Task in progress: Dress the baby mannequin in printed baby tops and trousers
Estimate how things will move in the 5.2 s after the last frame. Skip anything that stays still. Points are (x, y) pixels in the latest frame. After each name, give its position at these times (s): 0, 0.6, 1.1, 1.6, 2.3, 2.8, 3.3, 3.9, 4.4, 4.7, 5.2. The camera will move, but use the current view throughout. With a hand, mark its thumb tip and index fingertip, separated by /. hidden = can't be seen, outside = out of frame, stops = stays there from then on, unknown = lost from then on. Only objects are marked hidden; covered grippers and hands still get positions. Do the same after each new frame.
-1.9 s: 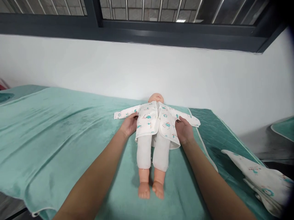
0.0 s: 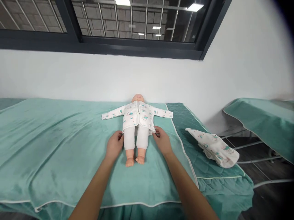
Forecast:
white printed baby top: (138, 116) (139, 116) (138, 115) (135, 113) (135, 116) (135, 117) (133, 121) stops
white printed baby trousers: (215, 149) (215, 149) (215, 149) (215, 149) (215, 149) (215, 149) (186, 149) (139, 149) (128, 141) (117, 143) (113, 151)
left hand: (123, 135)/(124, 134) (121, 135)/(121, 138) (125, 132)/(124, 127) (125, 124)/(127, 124) (106, 124)/(109, 127) (112, 127)/(114, 130) (118, 137)/(120, 138) (128, 181)/(126, 148) (84, 141)/(91, 130) (88, 108)/(101, 99) (67, 105)/(89, 99)
right hand: (154, 133)/(153, 126) (157, 135)/(156, 129) (197, 147)/(197, 136) (142, 124)/(141, 122) (167, 122)/(166, 123) (176, 147)/(177, 137) unknown

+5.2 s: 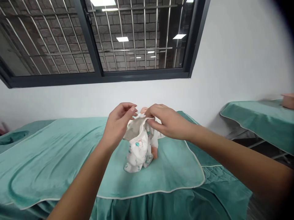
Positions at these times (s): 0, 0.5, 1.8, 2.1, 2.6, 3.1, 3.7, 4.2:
white printed baby trousers: (139, 144) (142, 142) (146, 152) (153, 150) (153, 158) (155, 163) (154, 147) (152, 139)
left hand: (139, 110)/(139, 109) (140, 119)/(142, 119) (149, 135)/(152, 130) (149, 152)/(154, 141) (155, 144)/(154, 143) (160, 150)/(159, 149) (158, 139)/(156, 134) (152, 129)/(151, 126)
right hand: (149, 121)/(148, 122) (145, 131)/(146, 135) (152, 143)/(147, 143) (154, 129)/(149, 128) (158, 148)/(155, 146) (163, 150)/(160, 148) (165, 136)/(163, 133) (162, 130)/(160, 128)

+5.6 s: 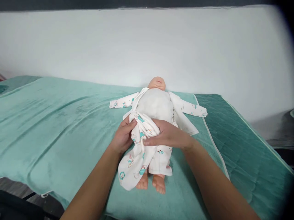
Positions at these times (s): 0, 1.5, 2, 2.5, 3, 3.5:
white printed baby trousers: (145, 147) (149, 149) (154, 164) (156, 179) (155, 184) (153, 182)
left hand: (140, 120)/(142, 120) (145, 129)/(147, 127) (149, 164)/(152, 162) (150, 183)/(150, 166) (144, 195)/(139, 179) (142, 189)/(142, 183)
right hand: (145, 142)/(139, 128) (149, 145)/(140, 129) (153, 143)/(149, 141) (154, 159)/(153, 153) (154, 164)/(155, 155) (151, 164)/(157, 154)

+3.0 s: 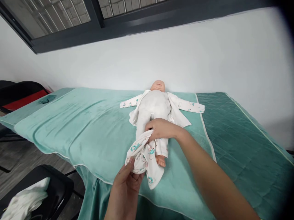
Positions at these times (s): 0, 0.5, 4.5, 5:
white printed baby trousers: (147, 155) (145, 154) (146, 134) (146, 134)
left hand: (138, 159)/(136, 152) (136, 154)/(138, 155) (134, 119)/(134, 120) (134, 119)/(134, 120)

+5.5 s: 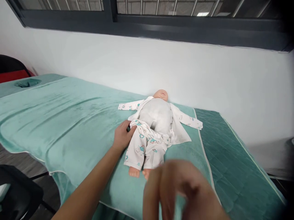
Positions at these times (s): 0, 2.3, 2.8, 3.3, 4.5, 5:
white printed baby top: (159, 117) (154, 114) stops
white printed baby trousers: (147, 144) (147, 148) (147, 148) (147, 148) (145, 151) (146, 146)
left hand: (134, 126)/(133, 127) (127, 110)/(129, 108) (138, 116)/(139, 116) (140, 113)/(137, 119) (137, 133)/(136, 132) (136, 120)/(134, 122)

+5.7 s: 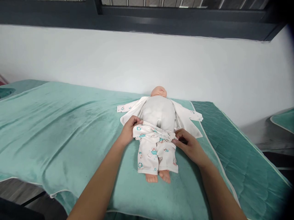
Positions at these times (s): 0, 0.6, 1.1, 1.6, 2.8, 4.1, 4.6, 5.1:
white printed baby trousers: (156, 145) (157, 144) (157, 140) stops
left hand: (144, 121)/(140, 124) (141, 120)/(138, 123) (139, 117)/(136, 121) (143, 121)/(142, 118) (144, 110)/(143, 111) (146, 117)/(150, 110) (146, 118)/(150, 110) (147, 115)/(149, 111)
right hand: (173, 140)/(177, 141) (179, 128)/(179, 133) (173, 112)/(173, 116) (172, 114)/(172, 117) (173, 112)/(174, 114) (172, 119)/(172, 115) (170, 119)/(170, 113) (173, 118)/(173, 115)

